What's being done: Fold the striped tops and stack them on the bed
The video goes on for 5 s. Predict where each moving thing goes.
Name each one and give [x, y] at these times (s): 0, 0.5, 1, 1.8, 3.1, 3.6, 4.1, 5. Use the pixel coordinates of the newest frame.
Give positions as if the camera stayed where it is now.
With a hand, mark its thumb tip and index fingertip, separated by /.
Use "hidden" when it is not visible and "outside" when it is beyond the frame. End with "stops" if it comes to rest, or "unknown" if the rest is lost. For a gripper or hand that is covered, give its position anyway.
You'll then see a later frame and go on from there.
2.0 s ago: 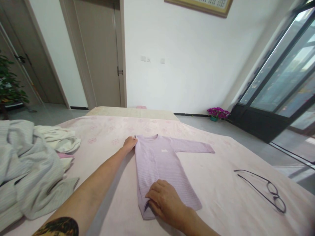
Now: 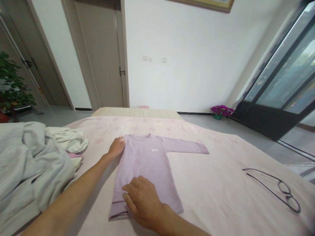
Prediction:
left hand: [124, 142]/[125, 138] [134, 148]/[134, 142] [135, 147]/[134, 139] [131, 162]/[131, 153] [120, 157]/[125, 152] [121, 159]/[126, 152] [123, 157]/[127, 151] [127, 166]/[132, 160]
right hand: [123, 199]/[123, 196] [121, 222]/[117, 206] [122, 222]/[117, 206] [138, 201]/[129, 195] [136, 193]/[131, 191] [142, 160]/[140, 159] [139, 149]/[141, 148] [131, 153]/[129, 146]

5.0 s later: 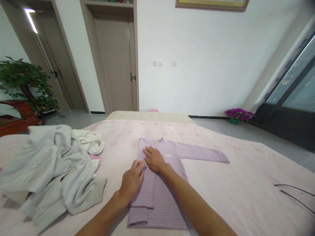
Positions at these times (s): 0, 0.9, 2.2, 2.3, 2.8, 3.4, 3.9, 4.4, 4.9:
left hand: [142, 171]/[147, 165] [138, 199]/[142, 196] [152, 191]/[152, 174] unknown
right hand: [145, 158]/[143, 151] [141, 162]/[143, 152] [184, 169]/[179, 165] [198, 159]/[194, 154] unknown

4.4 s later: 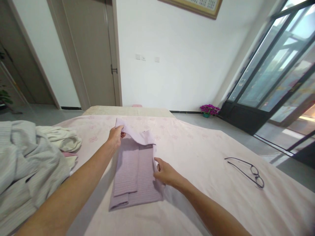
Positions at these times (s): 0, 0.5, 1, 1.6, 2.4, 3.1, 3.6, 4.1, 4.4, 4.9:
lilac striped long-sleeve top: [136, 167] [135, 166] [138, 156] [137, 160] [136, 162] [136, 159] [136, 163] stops
left hand: [125, 127]/[124, 126] [130, 133]/[130, 132] [143, 168]/[148, 165] [141, 180]/[147, 178] [141, 186]/[147, 185] [143, 171]/[144, 174] [122, 134]/[121, 137] unknown
right hand: [157, 175]/[154, 159] [150, 164]/[148, 160] [149, 137]/[149, 134] [151, 138]/[150, 131] [149, 135]/[147, 132] [148, 139]/[147, 135] stops

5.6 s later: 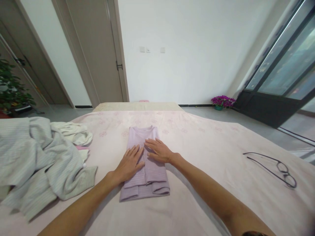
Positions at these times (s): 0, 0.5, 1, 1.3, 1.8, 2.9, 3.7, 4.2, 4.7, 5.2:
left hand: [144, 162]/[143, 149] [142, 180]/[145, 165] [118, 170]/[124, 168] [120, 181]/[127, 175] [123, 177]/[130, 175] [126, 163]/[128, 163] [137, 178]/[141, 161] [121, 176]/[134, 160] [122, 181]/[128, 169] [121, 175]/[126, 166]
right hand: [149, 156]/[144, 145] [150, 179]/[143, 164] [157, 175]/[151, 172] [169, 175]/[159, 171] [166, 176]/[157, 172] [161, 157]/[156, 154] [155, 156]/[152, 151] [162, 173]/[152, 155] [159, 174]/[152, 164] [158, 170]/[153, 160]

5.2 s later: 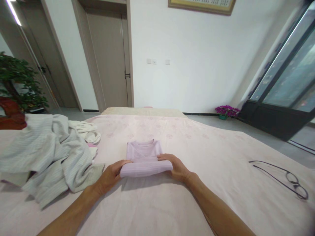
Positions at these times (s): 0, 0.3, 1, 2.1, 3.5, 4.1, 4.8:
lilac striped long-sleeve top: [145, 161] [143, 155] [143, 152] [144, 155] stops
left hand: [128, 172]/[132, 164] [127, 157]/[127, 159] [129, 147]/[123, 145] [120, 153]/[126, 150] [130, 148]/[126, 154] [128, 152]/[131, 143] [136, 162]/[136, 160]
right hand: [163, 170]/[158, 161] [162, 152]/[162, 157] [158, 145]/[162, 143] [169, 150]/[163, 146] [161, 147]/[161, 149] [164, 151]/[157, 148] [164, 156]/[158, 156]

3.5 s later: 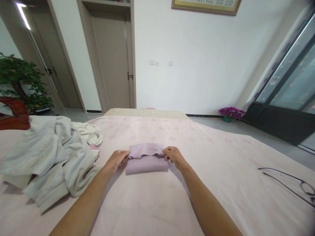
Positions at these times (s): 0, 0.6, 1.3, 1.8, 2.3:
left hand: [132, 152]/[127, 158] [130, 156]/[133, 146] [138, 167]/[138, 164] [135, 168]/[142, 161] [137, 149]/[138, 147]
right hand: [163, 151]/[164, 153] [167, 156]/[159, 152] [167, 161]/[160, 161] [167, 167]/[158, 160] [164, 139]/[161, 136]

